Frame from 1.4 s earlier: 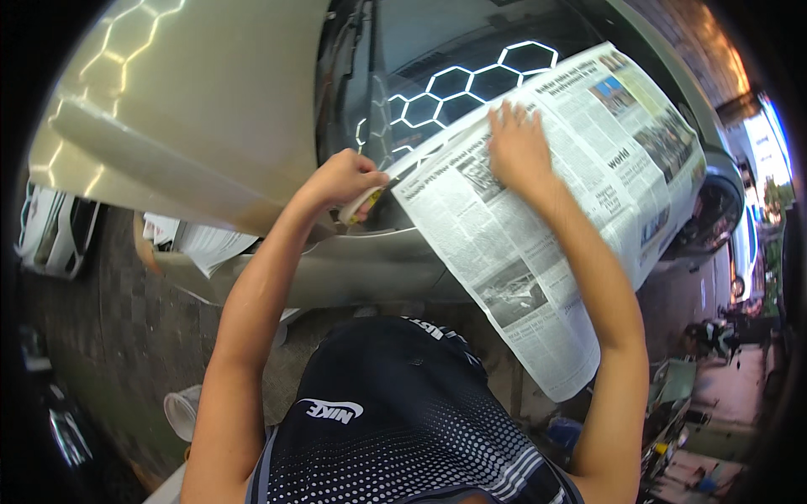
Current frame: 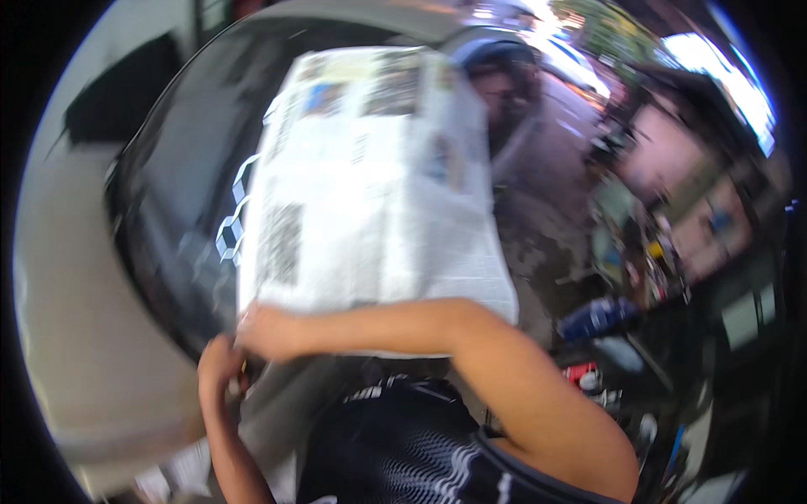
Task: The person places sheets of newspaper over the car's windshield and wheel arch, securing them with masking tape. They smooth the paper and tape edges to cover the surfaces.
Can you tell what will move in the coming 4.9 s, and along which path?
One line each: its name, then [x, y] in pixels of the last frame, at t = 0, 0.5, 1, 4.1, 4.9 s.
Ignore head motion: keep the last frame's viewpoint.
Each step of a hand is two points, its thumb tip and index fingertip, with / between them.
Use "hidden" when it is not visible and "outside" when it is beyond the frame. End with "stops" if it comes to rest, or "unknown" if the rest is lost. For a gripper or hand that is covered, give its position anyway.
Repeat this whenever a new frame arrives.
newspaper sheet with "world" headline: [372, 202] [381, 196] [381, 197] outside outside
yellow masking tape roll: [241, 375] [237, 374] hidden outside hidden
left hand: [243, 341]/[236, 348] [235, 333]/[232, 342] [236, 356]/[231, 359] outside outside/[241, 501]
right hand: [256, 349]/[251, 341] [250, 352]/[230, 327] [249, 356]/[228, 331] unknown

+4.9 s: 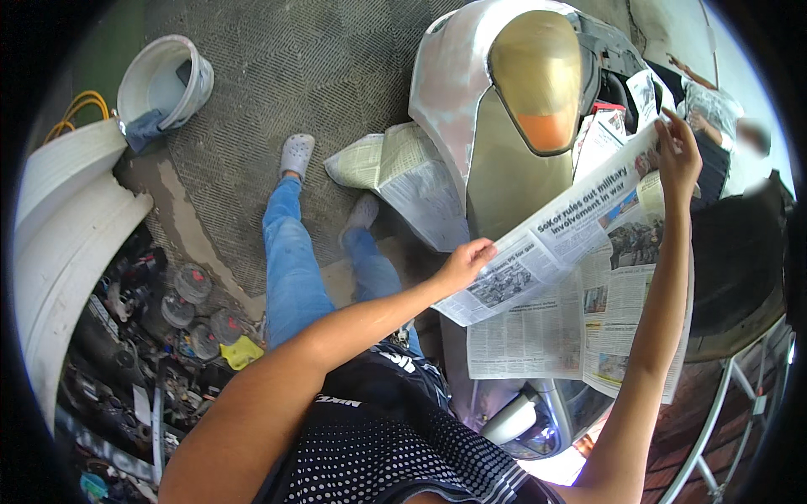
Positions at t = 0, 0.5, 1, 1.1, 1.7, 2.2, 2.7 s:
newspaper sheet with "world" headline: [583, 277] [583, 259] [575, 253] stops
left hand: [495, 252]/[498, 256] [486, 234]/[490, 239] [485, 241]/[488, 242] [485, 239]/[489, 241] [487, 246]/[494, 252] stops
right hand: [658, 124]/[662, 110] [563, 60]/[560, 46] [506, 173]/[503, 160] [516, 158]/[517, 147] [500, 142]/[503, 133] stops

